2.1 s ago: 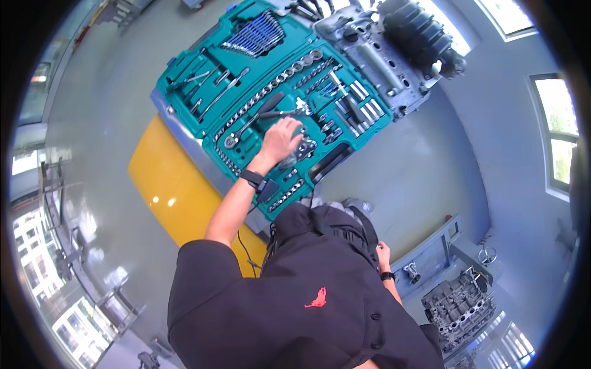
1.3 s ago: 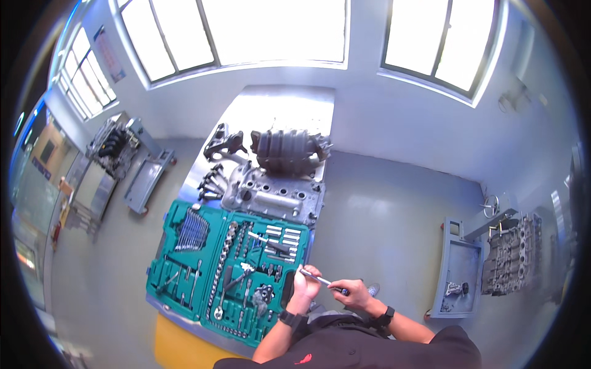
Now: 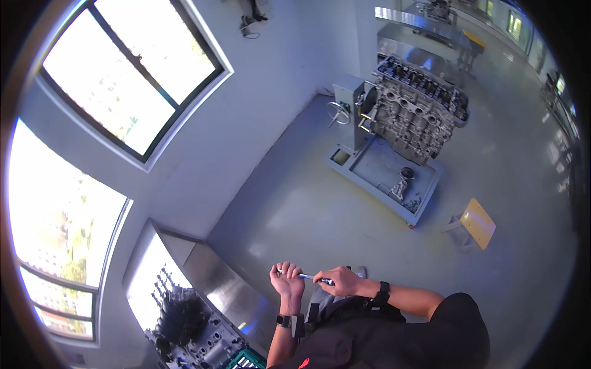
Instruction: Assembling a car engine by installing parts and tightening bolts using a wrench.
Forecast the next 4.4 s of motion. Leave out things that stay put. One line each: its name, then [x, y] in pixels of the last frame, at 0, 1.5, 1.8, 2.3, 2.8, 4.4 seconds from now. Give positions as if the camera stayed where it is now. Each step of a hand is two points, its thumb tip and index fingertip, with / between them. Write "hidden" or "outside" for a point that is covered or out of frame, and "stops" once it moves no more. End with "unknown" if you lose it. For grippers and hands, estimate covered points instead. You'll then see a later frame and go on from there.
ratchet wrench with extension bar: [310, 277] [349, 236] [351, 240] [398, 223] [433, 200] [460, 193]
left hand: [272, 264]/[278, 269] [361, 202]/[358, 214] [365, 210]/[364, 223] [419, 203]/[417, 214] [452, 193]/[450, 203] [455, 166]/[459, 167]
right hand: [322, 285]/[316, 280] outside [515, 343]/[517, 343] [507, 245]/[507, 238] [505, 236]/[505, 234] [478, 181]/[478, 182]

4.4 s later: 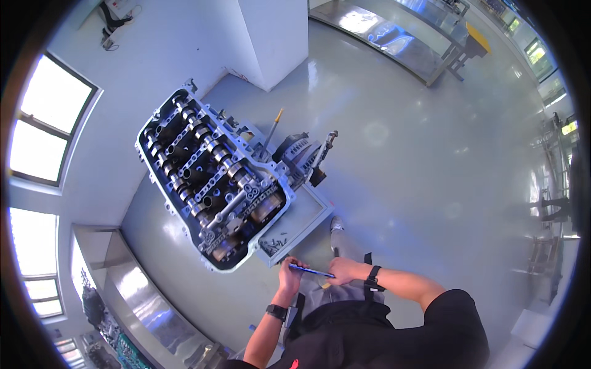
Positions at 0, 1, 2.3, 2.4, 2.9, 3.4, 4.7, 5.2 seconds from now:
ratchet wrench with extension bar: [312, 271] [338, 253] [298, 255] [304, 262] [310, 260] [298, 248] [303, 232] [295, 232]
steel hex flange bolt: hidden [199, 193] [214, 200] [217, 201] [221, 193] [204, 197] [212, 192] [208, 190]
left hand: [287, 258]/[293, 260] [295, 276]/[293, 276] [227, 248]/[224, 250] [228, 246]/[225, 250] [230, 242]/[224, 247] [225, 240]/[221, 246] [228, 245]/[225, 245] [231, 246]/[223, 248]
right hand: [327, 282]/[335, 277] [337, 256]/[343, 254] [301, 283]/[294, 275] [307, 287]/[300, 280] [313, 287]/[307, 281] [306, 279]/[299, 273] [304, 270]/[300, 261] [295, 269]/[290, 259]

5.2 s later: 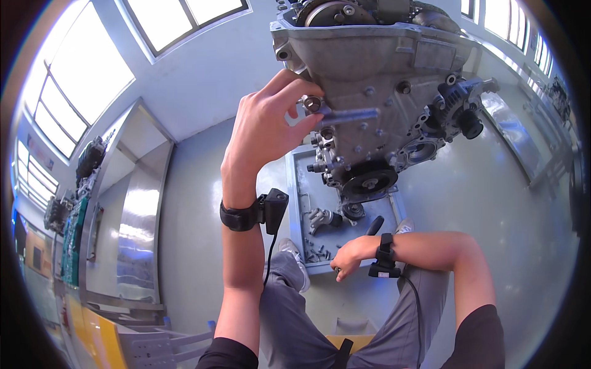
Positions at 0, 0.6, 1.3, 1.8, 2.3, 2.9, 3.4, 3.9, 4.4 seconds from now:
ratchet wrench with extension bar: [369, 233] [374, 231] [379, 231] stops
left hand: [320, 118]/[310, 104] [312, 114]/[307, 99] [317, 119]/[312, 100] [317, 114]/[307, 100] [314, 111]/[307, 97] [318, 116]/[309, 102] [309, 111]/[304, 96] [315, 115]/[311, 96] [318, 119]/[306, 102]
right hand: [338, 282]/[337, 269] [343, 276]/[342, 263] [346, 274]/[343, 262] [343, 273]/[343, 262] [343, 273]/[344, 262] [343, 272]/[343, 261] [342, 273]/[343, 261] [342, 273]/[343, 261] [344, 271]/[340, 257]

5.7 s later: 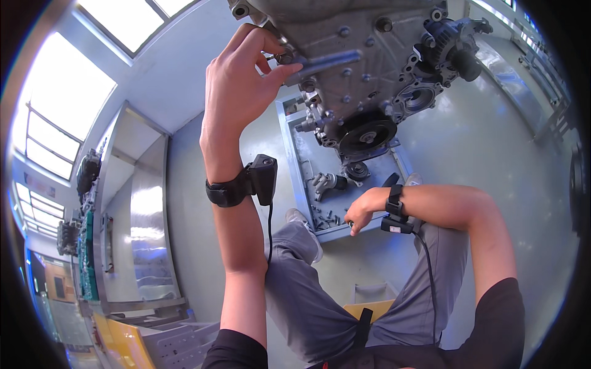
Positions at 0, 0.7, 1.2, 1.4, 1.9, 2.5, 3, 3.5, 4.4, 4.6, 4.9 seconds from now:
left hand: [291, 68]/[283, 47] [300, 70]/[285, 45] [297, 70]/[284, 48] [301, 72]/[281, 54] [303, 69]/[285, 44] [300, 74]/[281, 60] [296, 71]/[280, 60] [294, 60]/[280, 45] [291, 61]/[271, 47] [295, 57]/[277, 52] [293, 58]/[268, 69]

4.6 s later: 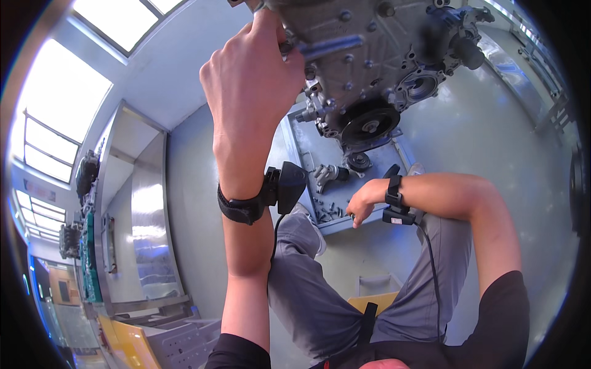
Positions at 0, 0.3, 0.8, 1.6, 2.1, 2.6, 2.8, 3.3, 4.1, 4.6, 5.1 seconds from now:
ratchet wrench with extension bar: [387, 176] [388, 177] [387, 176] [389, 177] [389, 177] [389, 177] [391, 177] [392, 177] [370, 177] [348, 161] [347, 186]
left hand: [294, 43]/[275, 39] [292, 44]/[265, 57] [295, 45]/[267, 72] [293, 45]/[266, 69] [292, 44]/[265, 71] [294, 44]/[264, 66] [294, 50]/[266, 66] [293, 45]/[267, 72] [298, 45]/[270, 69] [300, 47]/[271, 44] [291, 50]/[263, 49]
right hand: [355, 227]/[358, 214] [355, 227]/[358, 214] [355, 226]/[356, 214] [356, 226]/[358, 214] [357, 226]/[354, 213] [358, 226]/[356, 213] [358, 226]/[353, 212] [360, 226]/[360, 213] [340, 221]/[343, 203] [343, 144]/[347, 146] [345, 198]/[343, 186]

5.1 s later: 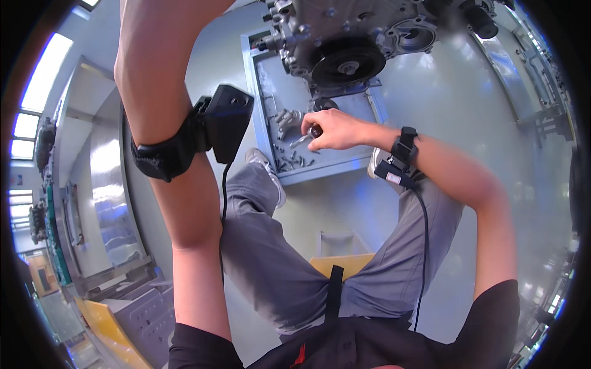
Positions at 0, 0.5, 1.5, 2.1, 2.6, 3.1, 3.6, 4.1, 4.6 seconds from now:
ratchet wrench with extension bar: [314, 133] hidden hidden [334, 159] [334, 159] [334, 159] [334, 159] [334, 159] hidden
right hand: [310, 146]/[309, 133] [340, 156]/[334, 151] [311, 156]/[307, 150] [297, 4]/[257, 35] outside/[270, 12] outside/[266, 12] outside/[270, 12] outside/[276, 17] [267, 0]/[271, 25]

